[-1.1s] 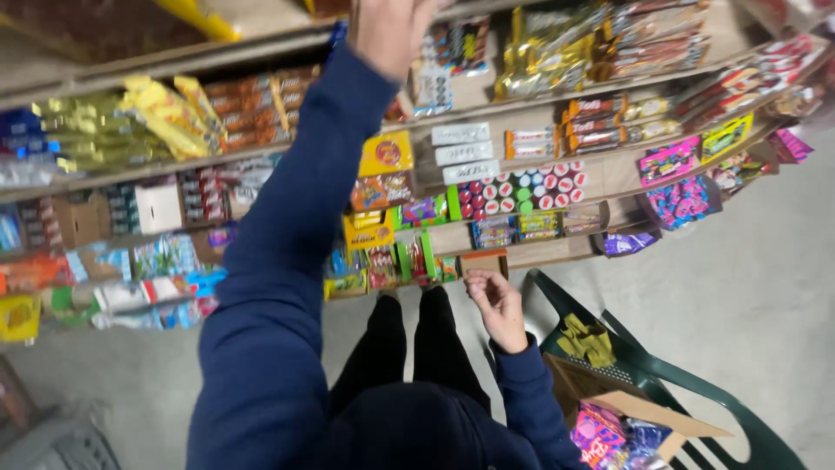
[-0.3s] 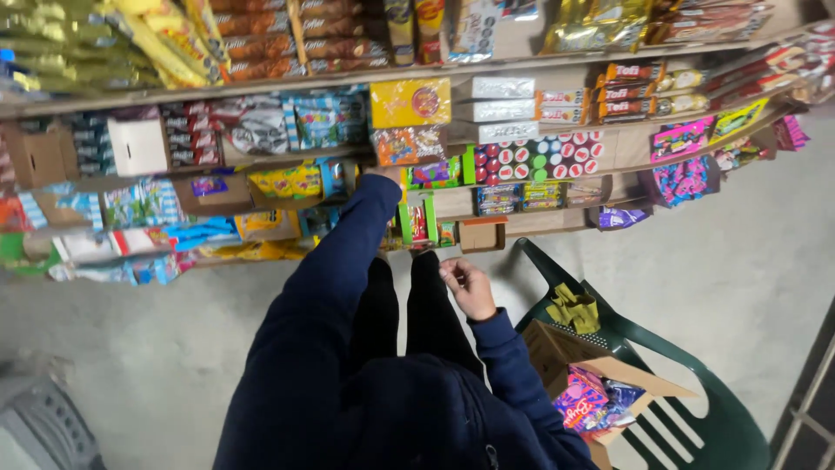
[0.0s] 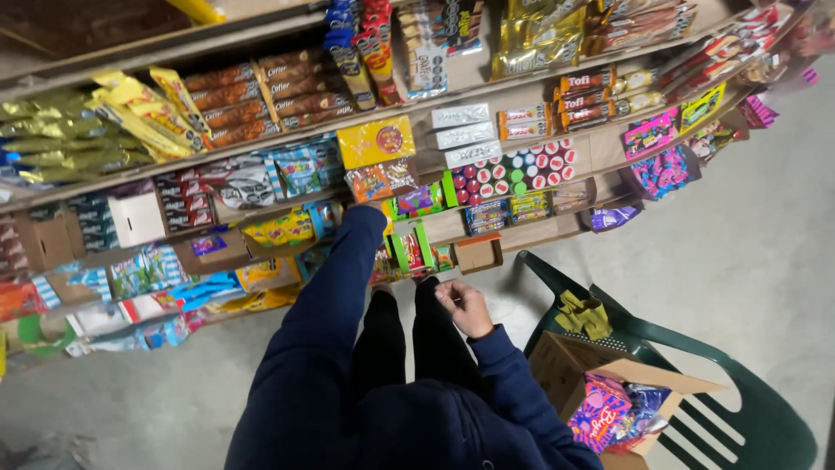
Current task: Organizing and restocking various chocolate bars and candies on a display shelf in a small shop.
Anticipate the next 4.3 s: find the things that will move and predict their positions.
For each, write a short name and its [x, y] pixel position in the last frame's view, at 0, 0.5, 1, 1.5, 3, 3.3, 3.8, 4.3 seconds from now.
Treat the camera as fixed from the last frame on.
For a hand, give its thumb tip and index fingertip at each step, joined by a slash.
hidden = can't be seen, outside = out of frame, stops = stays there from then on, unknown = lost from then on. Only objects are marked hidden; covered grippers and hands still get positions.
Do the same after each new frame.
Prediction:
small yellow Block chocolate bar: hidden hidden [401, 249] [437, 246] outside stops
left hand: [381, 208]/[379, 199] [372, 203]/[371, 198] [384, 250]/[390, 236] [419, 270]/[418, 235] outside [423, 328]/[424, 304] [325, 365]/[322, 354] [310, 336]/[296, 329]
right hand: [438, 294]/[439, 290] [443, 293]/[442, 290] [450, 265]/[447, 251] [450, 259]/[465, 220] [460, 275]/[455, 270] [450, 299]/[451, 299] [455, 395]/[457, 398] [446, 405]/[452, 405]

